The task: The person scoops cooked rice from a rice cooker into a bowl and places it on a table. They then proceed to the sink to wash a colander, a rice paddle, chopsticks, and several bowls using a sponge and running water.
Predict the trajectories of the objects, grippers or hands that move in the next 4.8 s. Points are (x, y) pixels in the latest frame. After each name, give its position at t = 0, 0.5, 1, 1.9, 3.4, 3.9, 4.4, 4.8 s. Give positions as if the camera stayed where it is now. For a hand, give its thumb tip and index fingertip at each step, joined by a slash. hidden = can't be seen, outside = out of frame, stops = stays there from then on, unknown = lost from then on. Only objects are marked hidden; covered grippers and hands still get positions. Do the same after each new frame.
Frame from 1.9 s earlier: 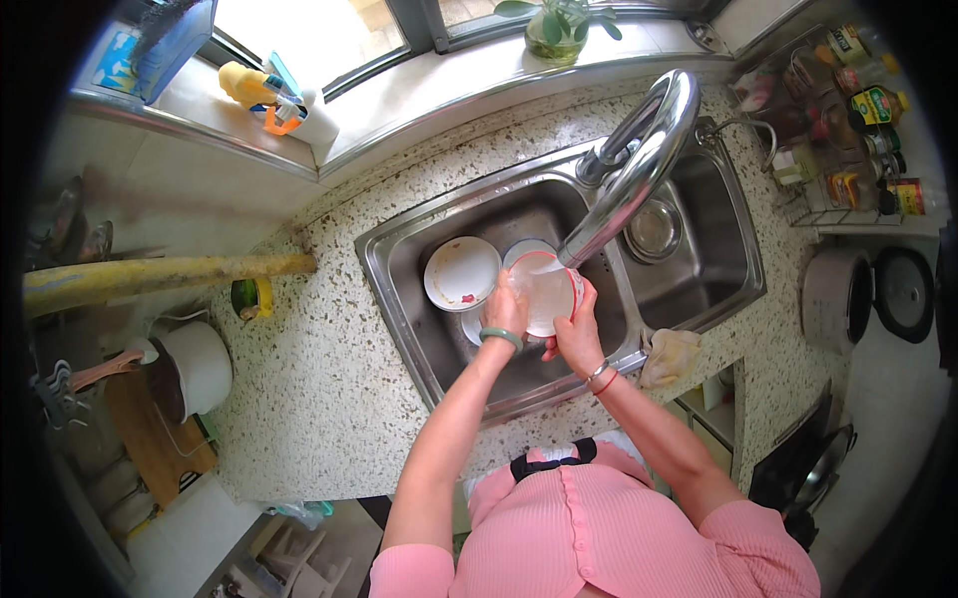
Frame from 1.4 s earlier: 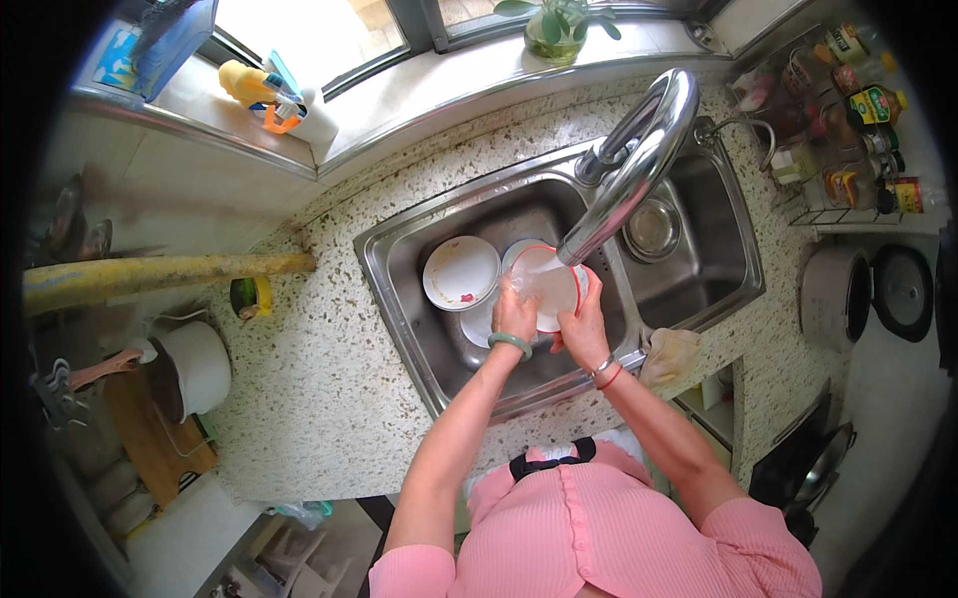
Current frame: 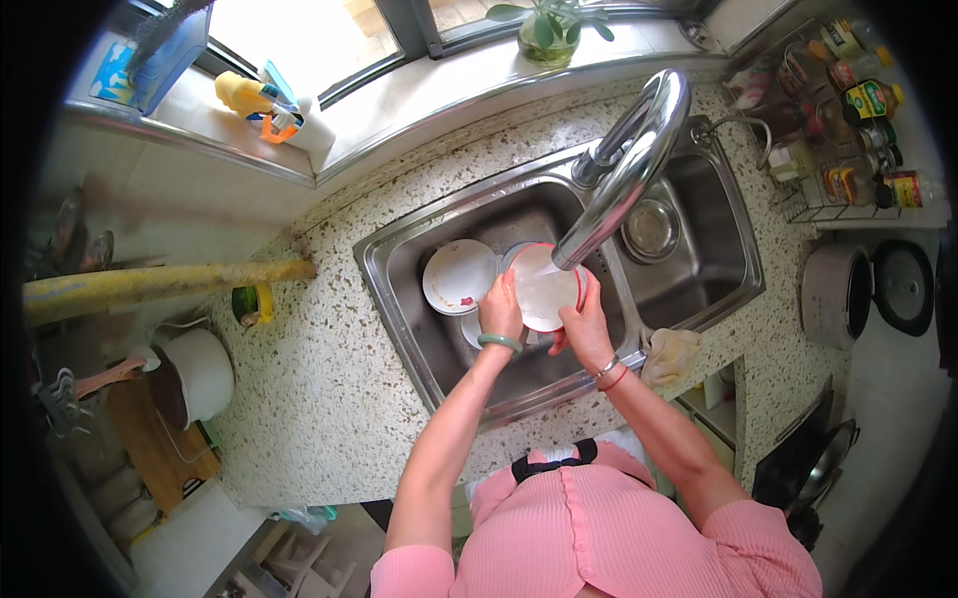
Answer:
left hand: (518, 277)/(514, 278) (524, 273)/(514, 266) (527, 285)/(512, 271) (533, 284)/(516, 276) (548, 292)/(544, 280) (524, 284)/(520, 283) (511, 269)/(505, 266) (527, 289)/(511, 277)

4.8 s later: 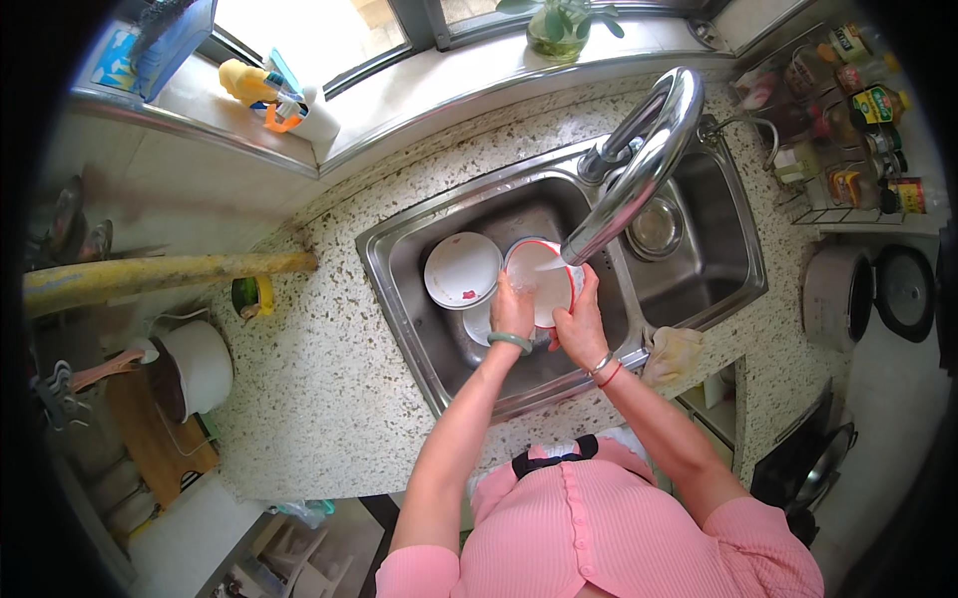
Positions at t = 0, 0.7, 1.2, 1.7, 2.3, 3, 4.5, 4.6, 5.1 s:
white bowl with red rim: (542, 283) (545, 283) (548, 285) (548, 277) (545, 275) (548, 275) (547, 280) (546, 285) (520, 289)
left hand: (530, 284)/(513, 272) (525, 270)/(514, 267) (543, 285)/(525, 274) (536, 292)/(530, 290) (529, 282)/(522, 275) (535, 282)/(528, 278) (537, 280)/(523, 267) (526, 265)/(512, 259) (493, 304)/(487, 259)
right hand: (563, 310)/(580, 265) (564, 311)/(583, 262) (569, 310)/(588, 261) (569, 302)/(593, 256) (563, 303)/(582, 257) (560, 302)/(582, 259) (563, 309)/(586, 262) (563, 312)/(584, 262) (531, 284)/(526, 285)

